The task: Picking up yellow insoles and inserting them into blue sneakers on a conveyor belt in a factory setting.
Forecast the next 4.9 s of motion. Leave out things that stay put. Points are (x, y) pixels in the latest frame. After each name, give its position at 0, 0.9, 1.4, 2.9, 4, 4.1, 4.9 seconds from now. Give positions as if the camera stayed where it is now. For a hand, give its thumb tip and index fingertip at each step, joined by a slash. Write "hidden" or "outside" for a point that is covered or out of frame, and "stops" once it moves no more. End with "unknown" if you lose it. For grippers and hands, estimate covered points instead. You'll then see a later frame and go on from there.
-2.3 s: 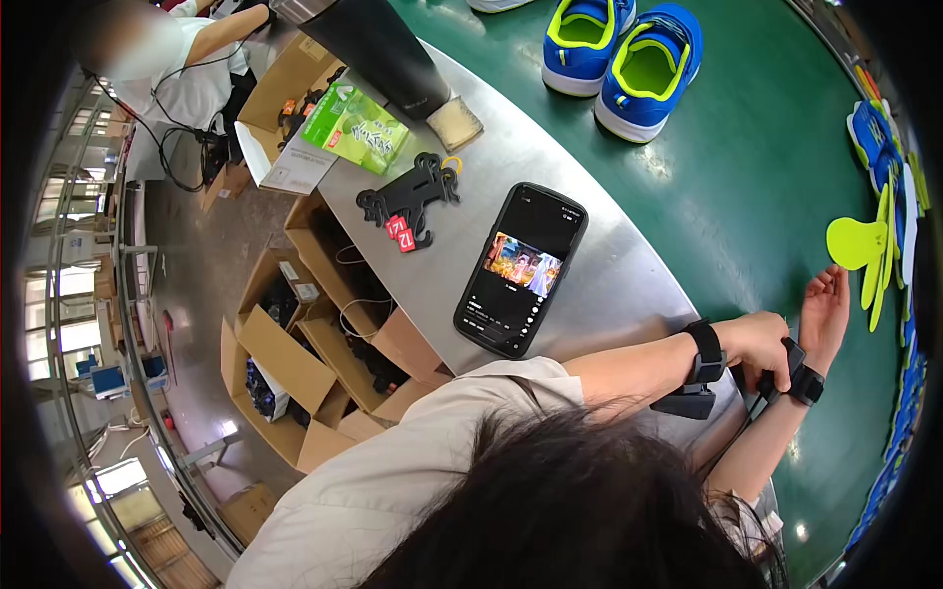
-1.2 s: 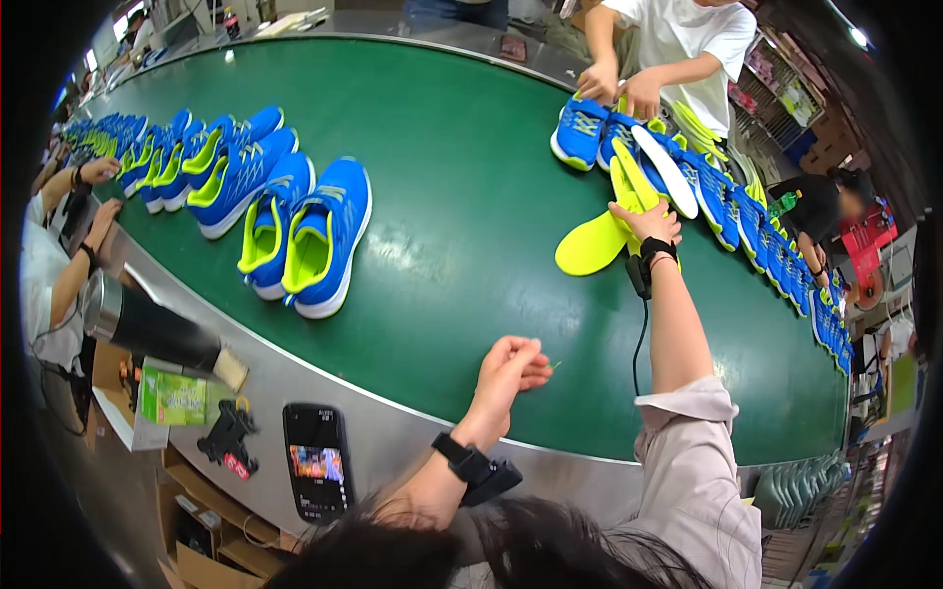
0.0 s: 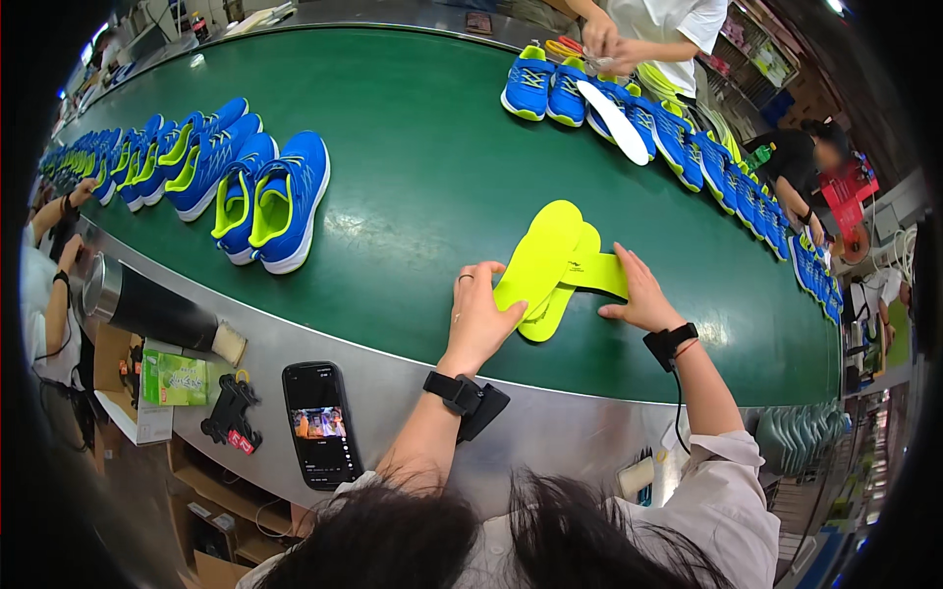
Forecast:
stack of yellow insoles: (551, 268) (513, 260) (482, 254) (476, 231) (459, 256) (453, 257) (457, 244)
single yellow insole: hidden hidden hidden hidden (549, 234) (552, 238) (496, 169)
left hand: (518, 302)/(499, 270) (484, 270)/(489, 256) (487, 265)/(479, 246) (449, 244)/(458, 229) (454, 252)/(465, 248) (445, 253)/(455, 249) (449, 254)/(436, 239)
right hand: (602, 309)/(616, 247) (534, 283)/(492, 270) (523, 267)/(489, 218) (498, 251)/(503, 237) (554, 240)/(554, 226) (561, 238)/(562, 223) (500, 153)/(500, 142)

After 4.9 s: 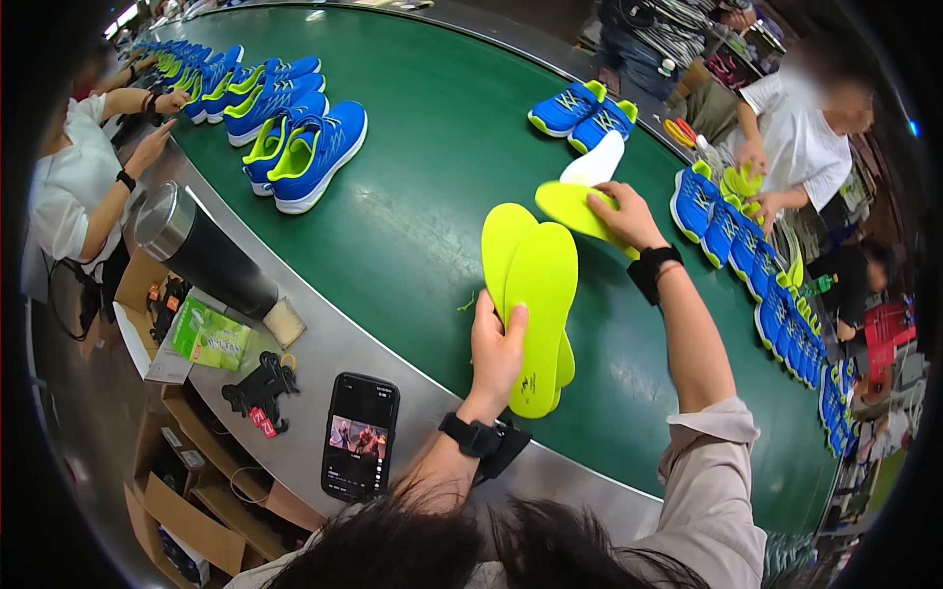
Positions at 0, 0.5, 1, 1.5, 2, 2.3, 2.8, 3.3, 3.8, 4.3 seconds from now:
stack of yellow insoles: (535, 302) (532, 307) (516, 300) (507, 311) (501, 324) (507, 322) (563, 337) (557, 327) (556, 335) (557, 335)
single yellow insole: (584, 214) (591, 220) (547, 249) hidden hidden hidden hidden (615, 328) (640, 326) (633, 336)
white insole: (595, 162) (601, 179) (579, 204) (488, 117) (432, 55) stops
left hand: (522, 305)/(513, 283) (518, 310)/(518, 297) (499, 308)/(502, 293) (490, 310)/(492, 299) (487, 327)/(485, 316) (494, 324)/(490, 315) (541, 328)/(550, 314) (543, 320)/(541, 293) (547, 326)/(553, 300) (577, 346)/(532, 294)
right hand: (594, 201)/(595, 187) (582, 208)/(581, 180) (557, 239)/(554, 242) (548, 193)/(537, 153) (485, 172)/(491, 149) (523, 228)/(525, 199) (590, 372)/(566, 363) (611, 369)/(602, 351) (625, 374)/(619, 354) (619, 379)/(618, 357)

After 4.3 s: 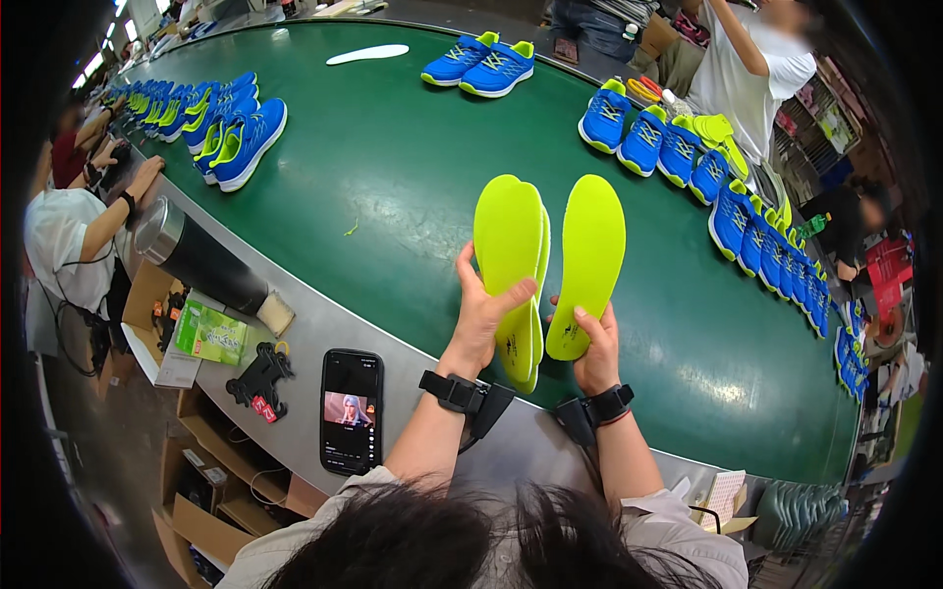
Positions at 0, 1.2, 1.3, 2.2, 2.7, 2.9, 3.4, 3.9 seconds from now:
stack of yellow insoles: (511, 272) (474, 288) (484, 289) (516, 261) (567, 282) (560, 270) (491, 263) (517, 286)
single yellow insole: (588, 265) (556, 260) (569, 253) (574, 286) (604, 274) (590, 262) hidden hidden
left hand: (529, 278)/(484, 241) (477, 263)/(460, 256) (494, 268)/(481, 264) (510, 282)/(494, 258) (555, 306)/(552, 286) (555, 299)/(547, 280) (492, 285)/(482, 277) (518, 308)/(505, 298)
right hand: (582, 307)/(579, 287) (551, 321)/(561, 284) (563, 320)/(577, 284) (577, 321)/(610, 287) (588, 317)/(599, 298) (586, 320)/(598, 295) (555, 305)/(561, 284) (571, 138)/(567, 129)

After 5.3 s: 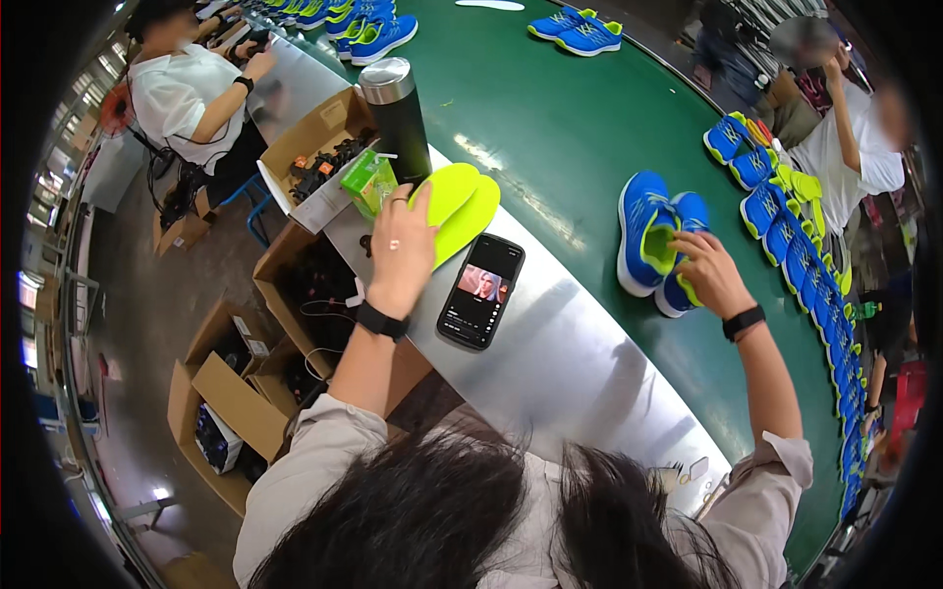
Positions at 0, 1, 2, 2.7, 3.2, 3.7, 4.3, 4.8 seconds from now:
blue sneaker with yellow lining: (645, 231) (667, 207) (544, 110) stops
blue sneaker with yellow lining: (685, 256) (736, 256) (595, 156) stops
blue sneaker with yellow lining: (726, 140) (726, 140) (726, 140) (677, 191) (723, 245) (684, 264) (691, 259) (715, 265)
blue sneaker with yellow lining: (753, 166) (753, 166) (753, 166) (712, 178) (696, 331) (696, 331) (726, 304) (750, 314)
left hand: (429, 219)/(426, 183) (640, 260)/(646, 213) (665, 307)/(667, 309) (644, 283)/(642, 284) (641, 262)/(638, 267) (668, 262)/(647, 234) (656, 268)/(664, 255) (678, 272)/(699, 273)
right hand: (688, 274)/(680, 274) (720, 324)/(737, 294) (701, 169)/(716, 177) (709, 245)/(719, 231) (716, 261)/(719, 237) (718, 344)/(725, 348) (723, 346)/(722, 330) (740, 363)/(725, 344)

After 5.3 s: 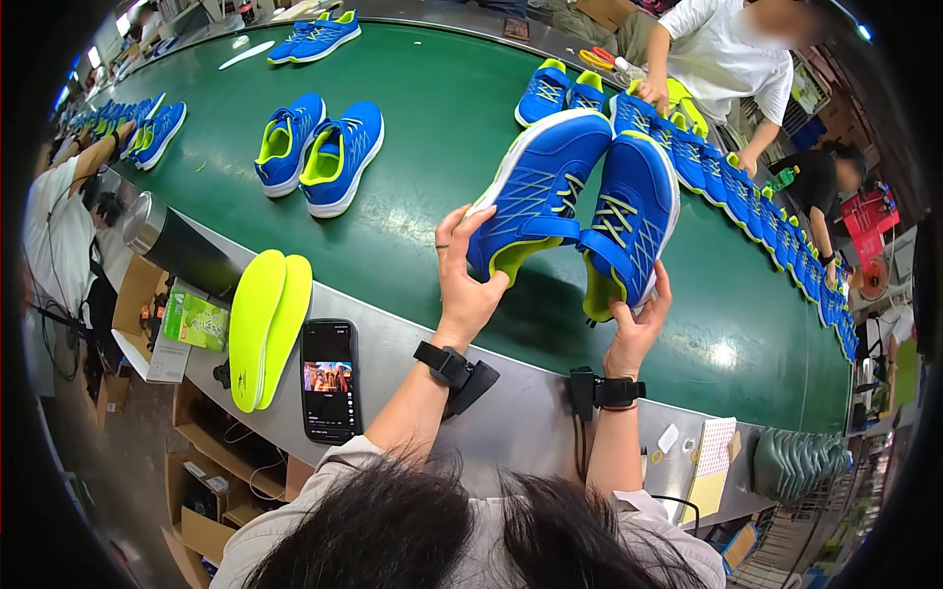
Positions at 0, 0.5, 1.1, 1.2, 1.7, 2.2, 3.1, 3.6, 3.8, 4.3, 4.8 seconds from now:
blue sneaker with yellow lining: (533, 191) (521, 209) (492, 200) (466, 187) (336, 158) stops
blue sneaker with yellow lining: (631, 224) (571, 237) (548, 219) (524, 212) (300, 131) stops
blue sneaker with yellow lining: (542, 93) (542, 93) (542, 93) (542, 93) (542, 93) (521, 100) (475, 197) (449, 186) (425, 196) (469, 193) (478, 188)
blue sneaker with yellow lining: (585, 94) (585, 94) (585, 94) (585, 94) (585, 94) (549, 94) (523, 231) (541, 201) (528, 195) (579, 215) (589, 216)
left hand: (493, 269)/(487, 208) (483, 241)/(480, 232) (431, 255)/(435, 251) (419, 260)/(424, 258) (422, 263)/(428, 263) (433, 255)/(435, 256) (505, 228)/(452, 208) (498, 221)/(467, 212) (481, 223)/(434, 227) (451, 231)/(463, 202) (453, 224)/(480, 193)
right hand: (616, 299)/(658, 261) (584, 289)/(595, 269) (464, 248)/(499, 224) (426, 231)/(462, 213) (453, 104)/(471, 95) (533, 116)/(539, 117) (570, 227)/(559, 247) (562, 205)/(556, 205) (548, 219)/(550, 213) (608, 241)/(584, 234) (618, 248)/(591, 236)

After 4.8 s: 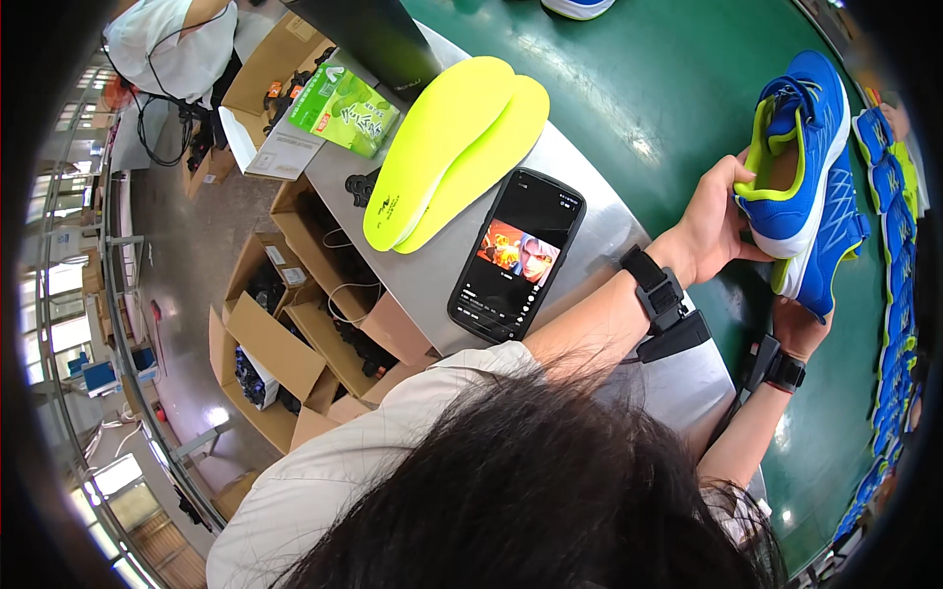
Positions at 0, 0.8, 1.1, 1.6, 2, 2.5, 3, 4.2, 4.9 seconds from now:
stack of yellow insoles: (454, 150) (454, 150) (454, 150) (454, 150) (454, 150) (454, 150) (462, 153) (458, 191) (465, 234)
blue sneaker with yellow lining: (793, 152) (804, 140) (771, 131) (778, 133) (755, 138) (719, 102) (729, 110) hidden (692, 78)
blue sneaker with yellow lining: (825, 243) (838, 209) (836, 206) (814, 181) (794, 198) (762, 136) stops
left hand: (750, 167)/(778, 151) (758, 194)/(763, 137) (715, 191)/(736, 122) (746, 154)/(739, 114) (725, 166)/(706, 136) (721, 161)/(695, 128) (717, 145)/(695, 123) unknown
right hand: (826, 293)/(813, 262) (824, 286)/(840, 254) (804, 284)/(850, 265) (822, 269)/(818, 233) (793, 255)/(780, 252) (673, 172)/(681, 118) (505, 106)/(531, 63) (512, 82)/(501, 70) (458, 152)/(466, 115)

